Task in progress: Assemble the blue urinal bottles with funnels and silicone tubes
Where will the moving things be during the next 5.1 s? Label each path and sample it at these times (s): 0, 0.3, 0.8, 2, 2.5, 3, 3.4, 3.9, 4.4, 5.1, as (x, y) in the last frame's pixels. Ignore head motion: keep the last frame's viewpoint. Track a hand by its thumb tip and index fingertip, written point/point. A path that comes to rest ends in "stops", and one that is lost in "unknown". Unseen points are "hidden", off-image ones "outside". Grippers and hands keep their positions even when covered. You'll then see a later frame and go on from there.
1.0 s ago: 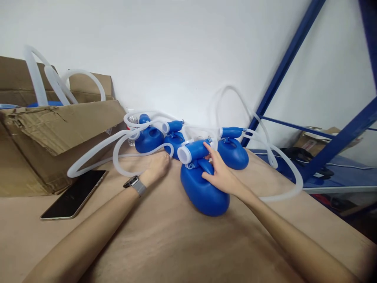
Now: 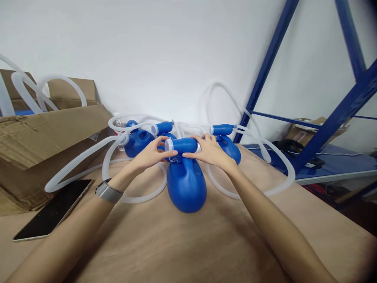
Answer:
blue urinal bottle: (187, 185) (186, 191) (189, 195) (202, 188) (195, 194) (195, 197) (204, 190) (203, 190) (202, 190) (195, 194)
blue funnel with handle: (184, 145) (185, 149) (186, 152) (196, 149) (190, 151) (189, 153) (195, 150) (196, 150) (194, 149) (186, 152)
translucent round cap: (168, 146) (168, 149) (171, 151) (150, 167) (151, 169) (151, 172) stops
white plastic ring: (171, 145) (170, 149) (173, 152) (185, 149) (180, 151) (182, 153) (170, 158) (148, 170) (142, 173) (142, 173)
long silicone tube: (291, 173) (299, 177) (304, 181) (310, 182) (308, 181) (308, 181) (313, 183) (314, 182) (314, 182) (301, 182)
left hand: (178, 152)/(172, 140) (179, 157)/(174, 144) (183, 159)/(177, 145) (153, 172)/(155, 167) (186, 160)/(182, 161) (183, 159)/(174, 167) (170, 166)/(163, 172) (144, 175)/(140, 177) (159, 167)/(158, 156) (188, 162)/(181, 149)
right hand: (183, 154)/(192, 137) (187, 159)/(191, 139) (177, 162)/(181, 144) (189, 158)/(189, 143) (183, 160)/(185, 145) (180, 162)/(181, 146) (188, 160)/(189, 145) (193, 162)/(188, 136) (195, 156)/(193, 140) (182, 170)/(186, 124)

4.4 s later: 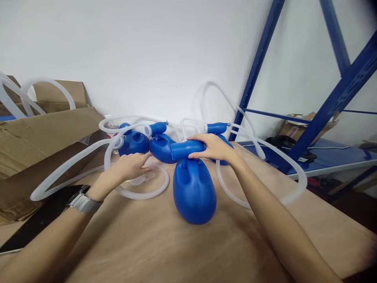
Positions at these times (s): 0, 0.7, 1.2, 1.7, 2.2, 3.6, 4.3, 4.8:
blue urinal bottle: (194, 190) (186, 195) (196, 186) (194, 190) stops
blue funnel with handle: (187, 149) (179, 152) (163, 153) (167, 145) (170, 147) (167, 150) (168, 166) (166, 168)
long silicone tube: (302, 178) (289, 178) (292, 166) (290, 168) (331, 167) (284, 164) (307, 173) (315, 177)
left hand: (153, 169)/(152, 158) (181, 163)/(174, 150) (161, 161)/(157, 152) (166, 155)/(161, 141) (168, 157)/(164, 144) (174, 161)/(176, 138) (176, 147)/(173, 150) (178, 148)/(176, 151)
right hand: (188, 156)/(186, 140) (175, 172)/(177, 125) (184, 164)/(182, 139) (189, 146)/(190, 140) (211, 143)/(214, 146) (183, 148)/(180, 140) (177, 156)/(184, 154) (176, 160)/(182, 157)

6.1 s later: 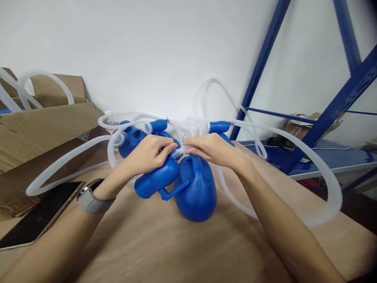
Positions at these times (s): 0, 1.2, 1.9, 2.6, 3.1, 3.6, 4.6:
blue funnel with handle: (158, 178) (145, 191) (155, 192) (166, 153) (171, 149) (168, 146) (146, 165)
long silicone tube: (333, 189) (346, 140) (353, 195) (321, 182) (290, 165) (277, 156) (270, 157)
left hand: (175, 145)/(164, 157) (178, 151)/(161, 162) (183, 151)/(171, 163) (176, 168)/(176, 142) (171, 156)/(174, 135) (173, 152)/(174, 135) (144, 175)/(152, 158)
right hand: (184, 151)/(185, 151) (180, 160)/(188, 158) (181, 164)/(184, 160) (191, 143)/(186, 138) (177, 154)/(179, 136) (171, 154)/(190, 152) (195, 142)/(200, 139)

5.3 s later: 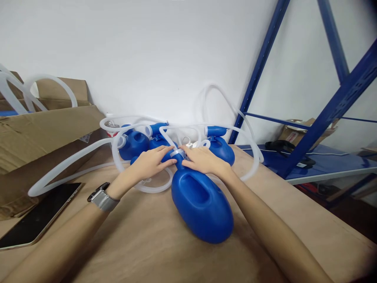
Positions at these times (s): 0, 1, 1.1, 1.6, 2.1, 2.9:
blue urinal bottle: (201, 201) (203, 192) (203, 193) (204, 191) (204, 189) (207, 188)
white plastic ring: (177, 153) (174, 157) (174, 157) (173, 161) (171, 163) (178, 167)
long silicone tube: (256, 154) (249, 157) (249, 158) (246, 154) (242, 146) (243, 143)
clear plastic tube clip: (177, 151) (174, 154) (174, 154) (176, 157) (176, 153) (165, 175)
left hand: (177, 160)/(175, 146) (177, 160)/(175, 150) (179, 159)/(177, 148) (178, 159)/(176, 155) (170, 149)/(169, 146) (164, 183)/(164, 169)
right hand: (182, 160)/(180, 148) (177, 157)/(178, 151) (175, 162)/(177, 152) (175, 175)/(176, 157) (178, 178)/(180, 164) (182, 184)/(180, 170)

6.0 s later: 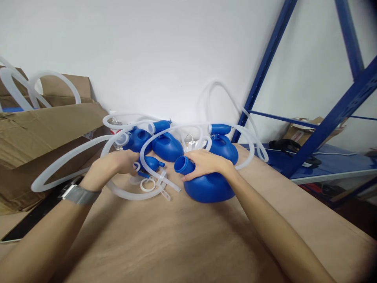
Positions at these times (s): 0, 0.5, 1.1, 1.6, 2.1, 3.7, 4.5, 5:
blue funnel with handle: (150, 164) (150, 164) (150, 164) (150, 164) (150, 164) (150, 164) (150, 165) (140, 158)
white plastic ring: (148, 185) (148, 185) (148, 185) hidden hidden (144, 161) (140, 164) (136, 143)

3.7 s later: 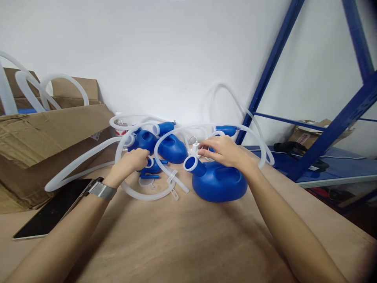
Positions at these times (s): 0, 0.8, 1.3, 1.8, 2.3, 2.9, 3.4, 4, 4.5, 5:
blue funnel with handle: (153, 167) (155, 166) (147, 160) (184, 146) (198, 140) (196, 144) (198, 147) (204, 151) (209, 151) (205, 153)
white plastic ring: (149, 162) (145, 165) (143, 145) (163, 136) (156, 140) (161, 135) (175, 141) (181, 146) (185, 149) (182, 149)
left hand: (146, 160)/(147, 161) (143, 167)/(144, 164) (141, 148)/(138, 146) (167, 135)/(163, 141) (158, 144)/(156, 136) (173, 130)/(161, 130) (182, 143)/(176, 129) (188, 153)/(188, 135) (194, 162)/(191, 137) (185, 159)/(186, 137)
right hand: (196, 150)/(200, 153) (190, 156)/(193, 158) (196, 146)/(198, 145) (187, 166)/(184, 133) (195, 155)/(192, 130) (193, 160)/(189, 134) (195, 162)/(188, 137) (200, 165)/(191, 142) (204, 165)/(195, 144) (200, 167)/(192, 144)

